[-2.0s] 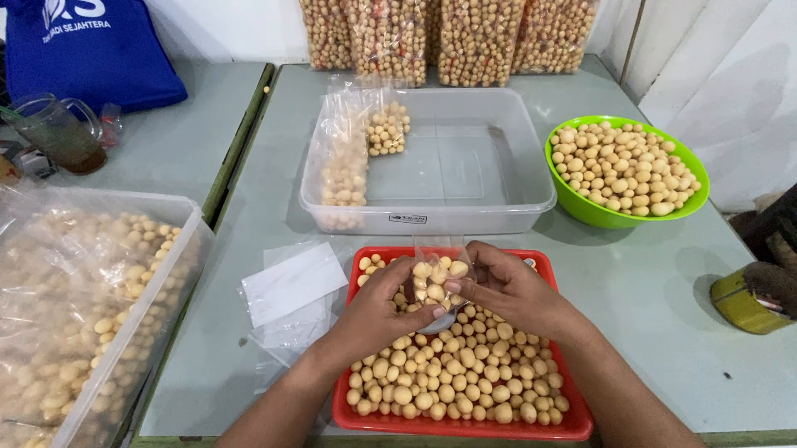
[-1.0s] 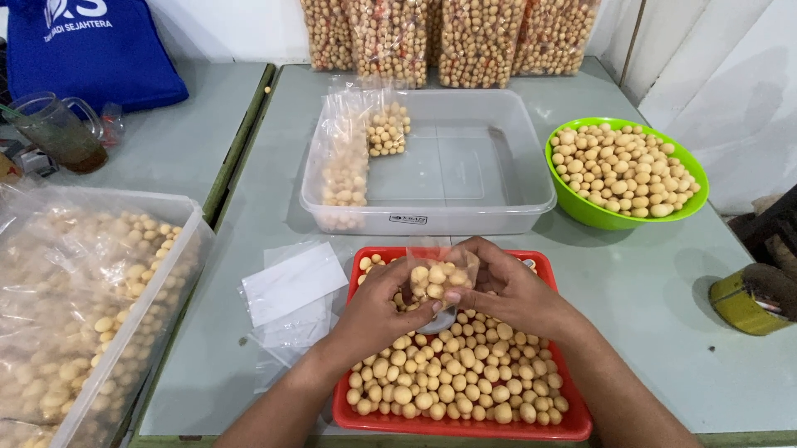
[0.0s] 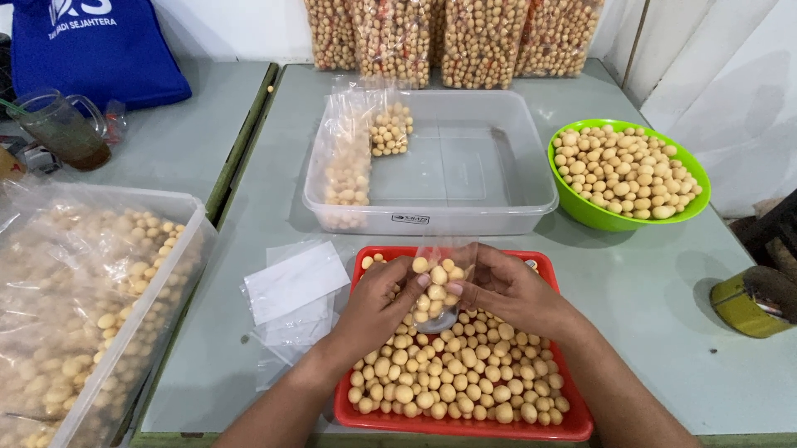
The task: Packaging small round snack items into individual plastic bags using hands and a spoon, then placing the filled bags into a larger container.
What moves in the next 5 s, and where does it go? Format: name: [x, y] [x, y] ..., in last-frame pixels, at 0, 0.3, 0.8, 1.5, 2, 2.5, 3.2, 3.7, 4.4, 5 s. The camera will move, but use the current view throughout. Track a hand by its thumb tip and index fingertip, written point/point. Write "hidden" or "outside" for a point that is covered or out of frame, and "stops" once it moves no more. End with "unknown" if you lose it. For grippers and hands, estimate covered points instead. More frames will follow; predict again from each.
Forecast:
left hand: [428, 277]/[432, 280] [438, 289]/[431, 271] [427, 279]/[432, 268] [430, 290]/[426, 265] [438, 301]/[430, 268] [438, 295]/[433, 260] [429, 293]/[429, 270] [436, 292]/[432, 259] stops
right hand: [450, 286]/[442, 273] [451, 287]/[448, 276] [448, 300]/[437, 261] [447, 303]/[448, 282] [447, 304]/[440, 276] [446, 299]/[437, 272] [446, 300]/[436, 274] [448, 297]/[436, 266] [449, 281]/[431, 266] [451, 281]/[426, 263]

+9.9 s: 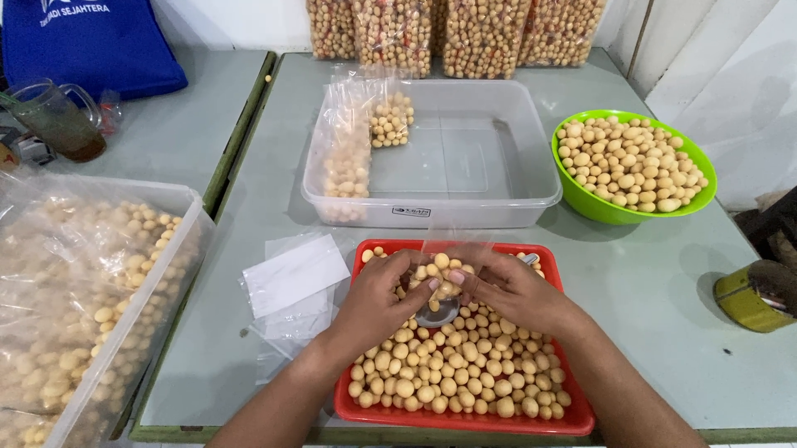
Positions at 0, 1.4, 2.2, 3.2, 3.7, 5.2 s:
filled small clear snack bag: [442, 271] [442, 274] [441, 286] [431, 289] [429, 288] [428, 296]
left hand: [436, 285]/[435, 263] [428, 274]/[431, 265] [439, 288]/[434, 277] [416, 265]/[419, 273] [415, 272]/[409, 277] [394, 285]/[423, 290]
right hand: [453, 274]/[432, 254] [460, 268]/[436, 254] [447, 279]/[429, 268] [457, 269]/[436, 261] [457, 264]/[439, 258] [469, 276]/[452, 238]

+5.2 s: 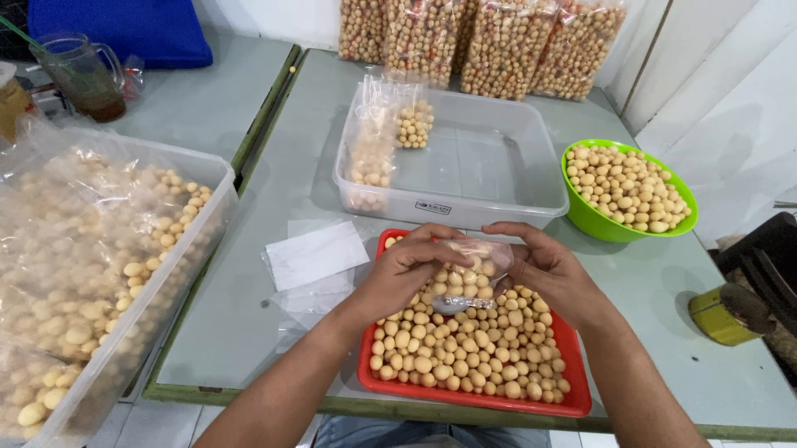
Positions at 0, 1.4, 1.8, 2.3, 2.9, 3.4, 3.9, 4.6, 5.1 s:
filled small clear snack bag: [467, 274] [413, 127] stops
small clear plastic bag: hidden hidden hidden hidden [308, 250] [327, 197] [485, 199] [473, 259] [471, 256]
left hand: [438, 261]/[468, 266] [466, 282]/[475, 266] [465, 276]/[474, 265] [468, 295]/[474, 285] [463, 373]/[479, 374] [469, 315]/[470, 316] [451, 249]/[434, 218] [447, 240]/[448, 254] [434, 237]/[426, 268]
right hand: [505, 259]/[489, 226] [421, 110]/[424, 113] [425, 132]/[434, 109] [417, 75]/[420, 60] [298, 269]/[322, 246] [324, 193]/[349, 217] [511, 214]/[459, 207] [506, 243]/[499, 241] [511, 231]/[521, 265]

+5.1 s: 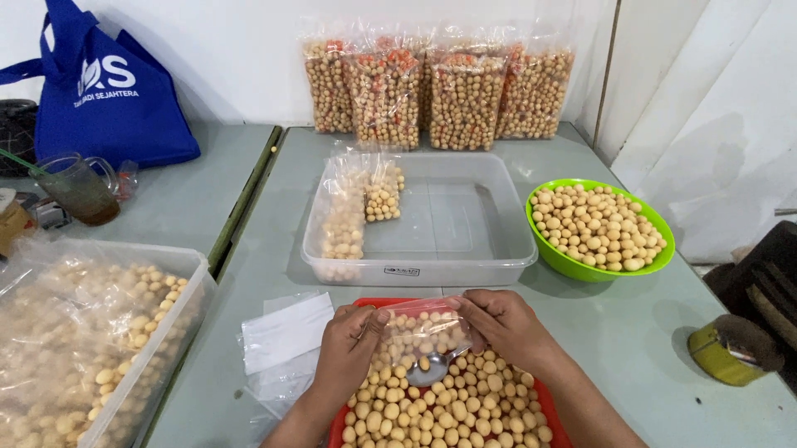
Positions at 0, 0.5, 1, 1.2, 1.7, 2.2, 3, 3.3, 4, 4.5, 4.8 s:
small clear plastic bag: [421, 330] [416, 321] [428, 314] [425, 319] [406, 307] [408, 314] [411, 339] [407, 325] [396, 320] stops
metal spoon: [442, 361] [442, 361] [442, 361] [442, 361] [442, 361] [442, 361] [442, 361] [442, 361] [463, 344] [511, 293] [479, 309]
left hand: [383, 313]/[381, 345] [397, 321]/[393, 333] [401, 323]/[396, 329] [400, 322]/[399, 324] [396, 312]/[384, 289] [396, 319]/[374, 286] [407, 339]/[413, 311] [400, 331]/[396, 299] [400, 332]/[382, 292] stops
right hand: [455, 300]/[471, 335] [448, 300]/[458, 306] [457, 285]/[448, 295] [437, 316]/[427, 314] [439, 300]/[418, 295] [452, 342]/[427, 294] [466, 386]/[422, 326] [492, 310]/[472, 298] [502, 328]/[494, 323] [544, 247]/[537, 240] [501, 272]/[497, 266]

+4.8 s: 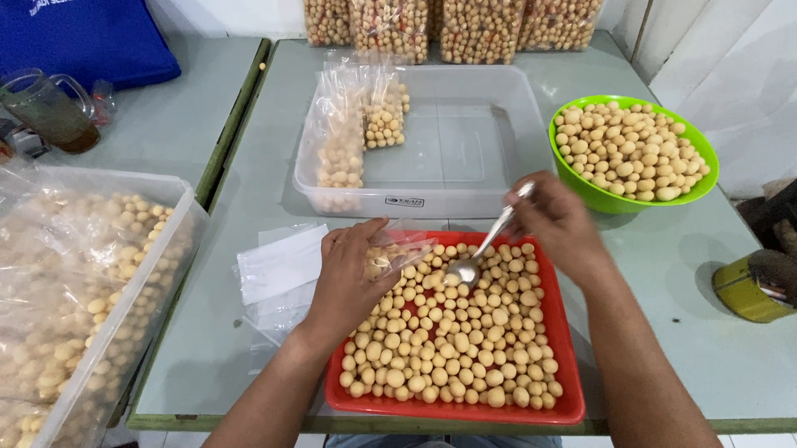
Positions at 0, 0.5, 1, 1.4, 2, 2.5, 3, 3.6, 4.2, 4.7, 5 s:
small clear plastic bag: [396, 254] [396, 257] [405, 255] [407, 255] [368, 245] [368, 248] [401, 257] [382, 239] [377, 241] [379, 243] [387, 247]
metal spoon: [488, 240] [471, 245] [524, 209] [492, 206] [504, 228] [461, 253] [511, 212] [495, 199] [444, 263] [457, 253] [487, 234]
left hand: [399, 271]/[382, 225] [401, 275]/[385, 226] [398, 262]/[393, 228] [405, 274]/[399, 229] [387, 253]/[363, 215] [391, 253]/[366, 215] [398, 269]/[392, 233] [396, 259]/[377, 222] [386, 254]/[365, 223] [390, 257]/[370, 225] [393, 265]/[376, 225]
right hand: [515, 200]/[510, 194] [507, 194]/[501, 198] [577, 164]/[583, 167] [551, 178]/[552, 175] [539, 183]/[538, 183] [497, 205]/[494, 207] [573, 165]/[576, 174] [589, 171]/[587, 171] [480, 215]/[483, 218] [500, 202]/[500, 208] [542, 175]/[543, 180]

